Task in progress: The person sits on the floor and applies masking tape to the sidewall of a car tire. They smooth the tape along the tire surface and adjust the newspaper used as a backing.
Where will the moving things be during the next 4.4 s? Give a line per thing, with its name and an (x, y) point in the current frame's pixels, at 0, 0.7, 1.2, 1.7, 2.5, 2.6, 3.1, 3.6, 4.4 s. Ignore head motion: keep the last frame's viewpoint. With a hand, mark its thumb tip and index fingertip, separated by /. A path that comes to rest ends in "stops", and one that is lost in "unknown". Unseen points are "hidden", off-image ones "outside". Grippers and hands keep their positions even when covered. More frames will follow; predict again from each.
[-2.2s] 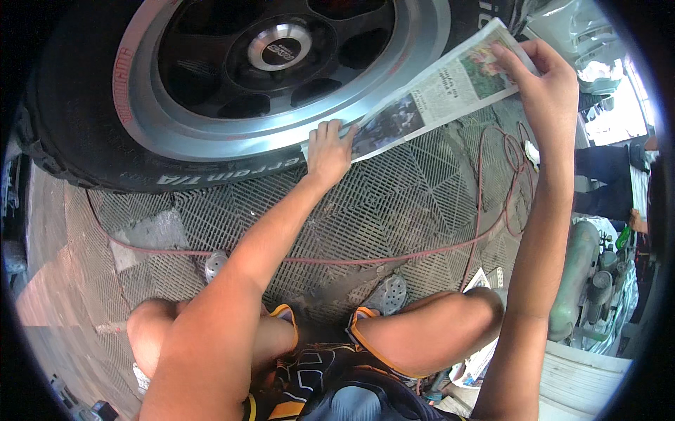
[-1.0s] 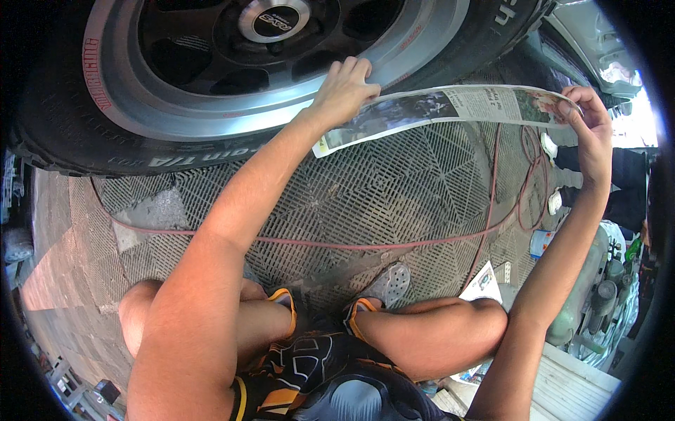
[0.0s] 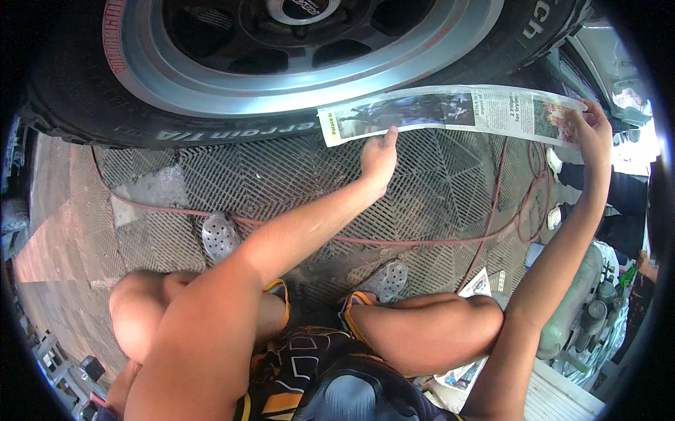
newspaper strip edged with masking tape: (464, 108) (411, 111) (442, 118) (426, 116) (456, 102) (459, 100) (451, 121) (390, 115) (368, 116)
left hand: (397, 130)/(393, 143) (387, 103)/(389, 99) (385, 104)/(390, 102) (378, 107)/(381, 104) (388, 96)/(385, 99) stops
right hand: (573, 110)/(571, 104) (416, 95)/(420, 86) (460, 111)/(471, 113) (465, 132)/(445, 132) (522, 88)/(523, 78) (523, 85)/(526, 76) (579, 122)/(597, 127) (396, 94)/(404, 92) (399, 97)/(406, 94)

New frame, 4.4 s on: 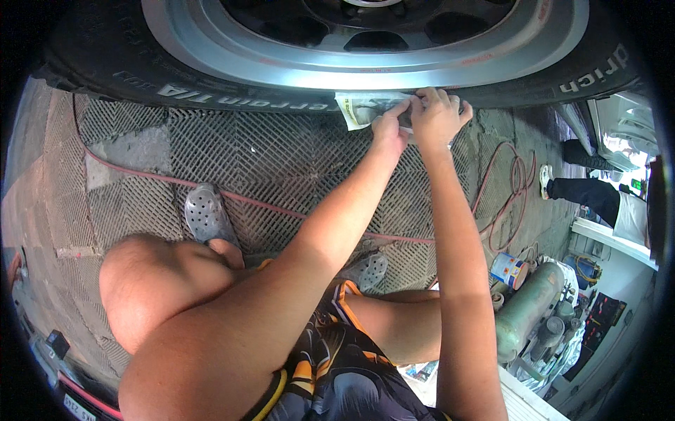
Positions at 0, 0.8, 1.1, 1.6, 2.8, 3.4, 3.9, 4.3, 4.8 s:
newspaper strip edged with masking tape: (380, 108) (427, 128) (432, 123) (465, 131) (475, 121) (482, 116) (390, 69) (393, 80) (394, 76)
left hand: (404, 99)/(402, 95) (401, 100)/(396, 98) (401, 97)/(396, 94) (400, 96)/(396, 94) (433, 135)/(419, 131) (501, 143)/(503, 135) (403, 94)/(382, 70) (362, 65)/(346, 45) (369, 62)/(349, 43)
right hand: (417, 98)/(424, 97) (442, 125)/(455, 121) (449, 132)/(455, 124) (532, 149)/(540, 143) (556, 122)/(564, 106) (557, 136)/(564, 126) (458, 94)/(463, 89) (455, 88)/(461, 94) (421, 107)/(436, 107)

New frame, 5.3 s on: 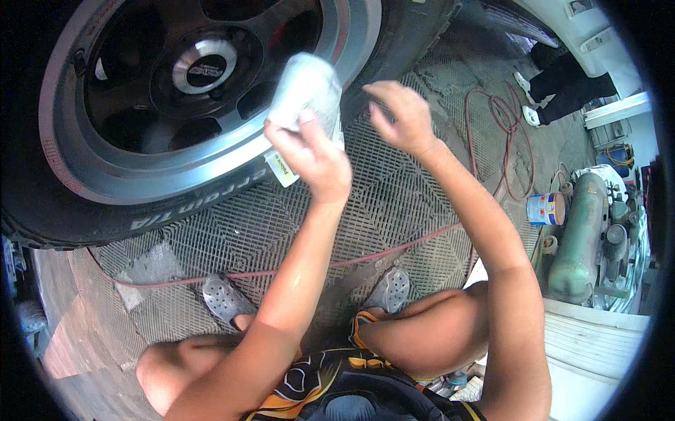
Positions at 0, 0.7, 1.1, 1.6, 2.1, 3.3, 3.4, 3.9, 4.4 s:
newspaper strip edged with masking tape: (309, 89) (291, 95) (278, 94) (283, 95) (285, 90) (295, 92) (295, 92) (289, 91) (286, 93)
left hand: (305, 112)/(289, 103) (288, 110)/(275, 103) (288, 112)/(272, 101) (284, 112)/(272, 105) (290, 110)/(276, 101) (307, 113)/(291, 99) stops
right hand: (368, 108)/(364, 84) (378, 49)/(383, 48) (384, 48)/(398, 49) (392, 9)/(387, 0) (400, 12)/(397, 2) outside outside outside outside

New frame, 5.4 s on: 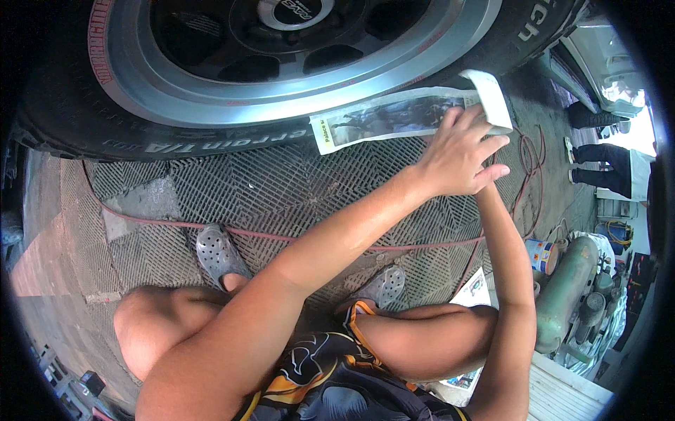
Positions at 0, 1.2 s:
left hand: (500, 167)/(502, 139) (398, 134)/(388, 108)
right hand: (438, 126)/(433, 112) (467, 86)/(477, 79)

